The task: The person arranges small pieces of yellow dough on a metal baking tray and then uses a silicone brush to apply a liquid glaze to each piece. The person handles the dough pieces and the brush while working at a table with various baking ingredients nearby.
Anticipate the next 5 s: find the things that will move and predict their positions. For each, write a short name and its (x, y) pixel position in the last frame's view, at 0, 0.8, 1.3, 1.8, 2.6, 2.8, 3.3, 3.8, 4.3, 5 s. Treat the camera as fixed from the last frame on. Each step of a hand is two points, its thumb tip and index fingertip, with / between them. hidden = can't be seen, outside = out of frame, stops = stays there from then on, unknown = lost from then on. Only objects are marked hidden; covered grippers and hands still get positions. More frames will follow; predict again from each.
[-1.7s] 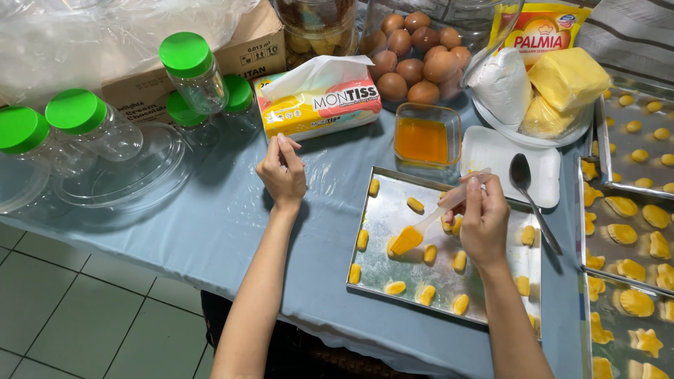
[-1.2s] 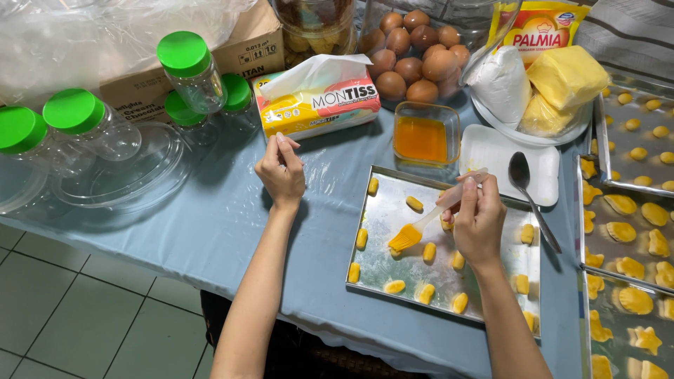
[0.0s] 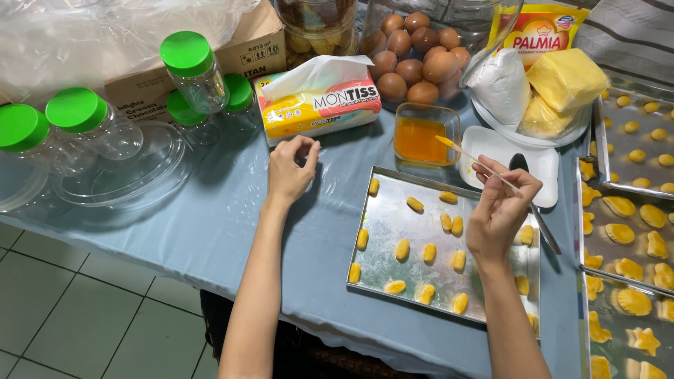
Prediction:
silicone pastry brush with yellow head: (479, 164) (467, 171) (468, 171) (467, 172) (481, 178) (488, 175) (442, 218) (436, 216) (436, 216) (422, 242)
left hand: (317, 144)/(316, 151) (301, 174)/(319, 177) (297, 183)/(313, 194) (298, 178)/(326, 171) (307, 183)/(324, 170) (306, 182)/(308, 187) stops
right hand: (496, 175)/(502, 176) (483, 179)/(487, 179) (486, 180)/(491, 180) (482, 180)/(486, 181) (495, 183)/(513, 193) (522, 181)/(539, 192) (464, 180)/(471, 176) (456, 181)/(462, 177) (460, 182)/(465, 178) (427, 207)/(428, 198)

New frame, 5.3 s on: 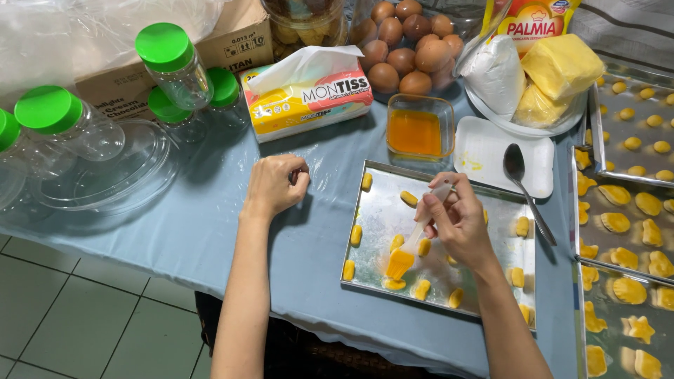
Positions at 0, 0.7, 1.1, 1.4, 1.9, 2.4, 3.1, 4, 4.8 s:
silicone pastry brush with yellow head: (418, 230) (414, 241) (417, 238) (444, 196) (467, 189) (464, 189) (467, 159) (482, 178) (461, 188)
right hand: (427, 196)/(428, 188) (417, 206)/(416, 198) (422, 202)/(421, 194) (483, 172)/(487, 169) (510, 170)/(516, 169) (507, 170)/(512, 169) (496, 167)/(499, 169) (530, 169)/(528, 178) (506, 165)/(506, 170)

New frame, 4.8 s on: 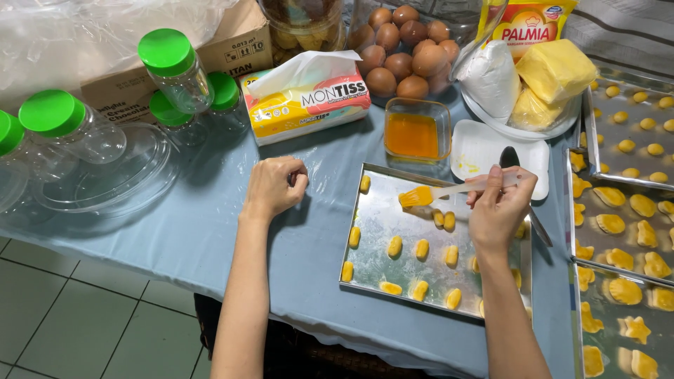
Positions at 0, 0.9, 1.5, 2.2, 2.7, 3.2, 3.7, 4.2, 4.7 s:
silicone pastry brush with yellow head: (458, 189) (457, 189) (468, 162) (507, 180) (501, 186) (503, 189) (494, 198) stops
right hand: (501, 167)/(502, 171) (501, 168)/(499, 169) (506, 170)/(498, 167) (557, 169)/(555, 174) (547, 170)/(546, 176) (551, 171)/(552, 176) (536, 167)/(535, 171) (544, 169)/(543, 170) (535, 168)/(533, 170)

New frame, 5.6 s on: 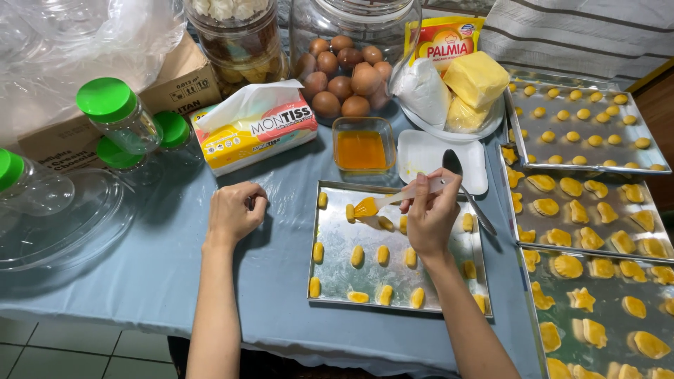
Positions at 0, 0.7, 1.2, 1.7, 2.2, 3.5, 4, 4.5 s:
silicone pastry brush with yellow head: (398, 197) (424, 190) (398, 197) (398, 196) (436, 199) (399, 166) (424, 176) (418, 200)
right hand: (423, 176)/(424, 175) (455, 168)/(455, 170) (421, 177)/(425, 176) (421, 177)/(424, 175) (466, 171)/(466, 171) (419, 177)/(416, 176) (444, 174)/(450, 184) (448, 167)/(451, 171)

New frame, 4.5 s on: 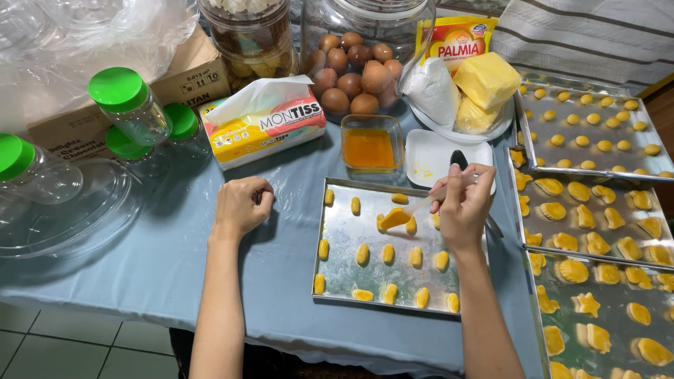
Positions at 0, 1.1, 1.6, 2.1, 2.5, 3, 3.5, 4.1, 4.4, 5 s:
silicone pastry brush with yellow head: (428, 200) (427, 198) (425, 197) (433, 192) (432, 195) (434, 192) (410, 167) (416, 171) (419, 172) (423, 173)
left hand: (264, 194)/(268, 199) (265, 194)/(269, 198) (265, 194)/(268, 199) (266, 195)/(269, 200) (303, 202)/(313, 178) (304, 197)/(310, 195) (283, 184)/(289, 190) (301, 204)/(288, 178) (292, 199)/(281, 174) (255, 180)/(270, 171)
right hand: (459, 168)/(461, 172) (460, 170)/(459, 175) (455, 170)/(456, 175) (465, 170)/(464, 176) (465, 171)/(463, 177) (473, 174)/(472, 178) (431, 178)/(429, 175) (445, 176)/(442, 174) (447, 176)/(443, 174) (458, 176)/(454, 177)

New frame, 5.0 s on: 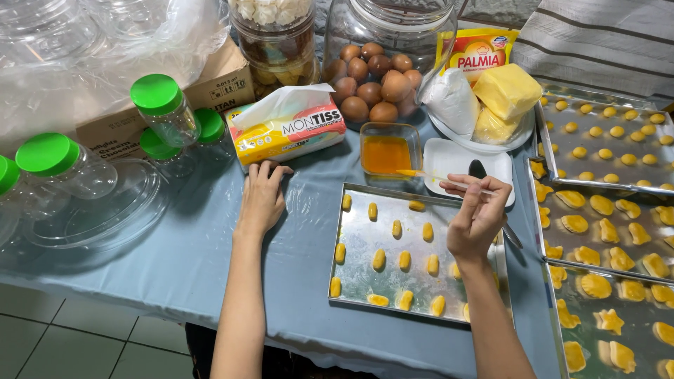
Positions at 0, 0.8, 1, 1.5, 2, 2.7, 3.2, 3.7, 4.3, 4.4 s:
silicone pastry brush with yellow head: (443, 180) (449, 180) (458, 180) (473, 191) (469, 206) (479, 205) (478, 209) (485, 211) (466, 199) (474, 198)
right hand: (478, 184)/(474, 185) (485, 185)/(484, 186) (484, 180)/(491, 186) (516, 172)/(512, 176) (508, 179)/(503, 180) (519, 181)/(513, 182) (517, 183)/(512, 184) (527, 184)/(519, 184) (510, 187)/(504, 185) (519, 188)/(513, 185)

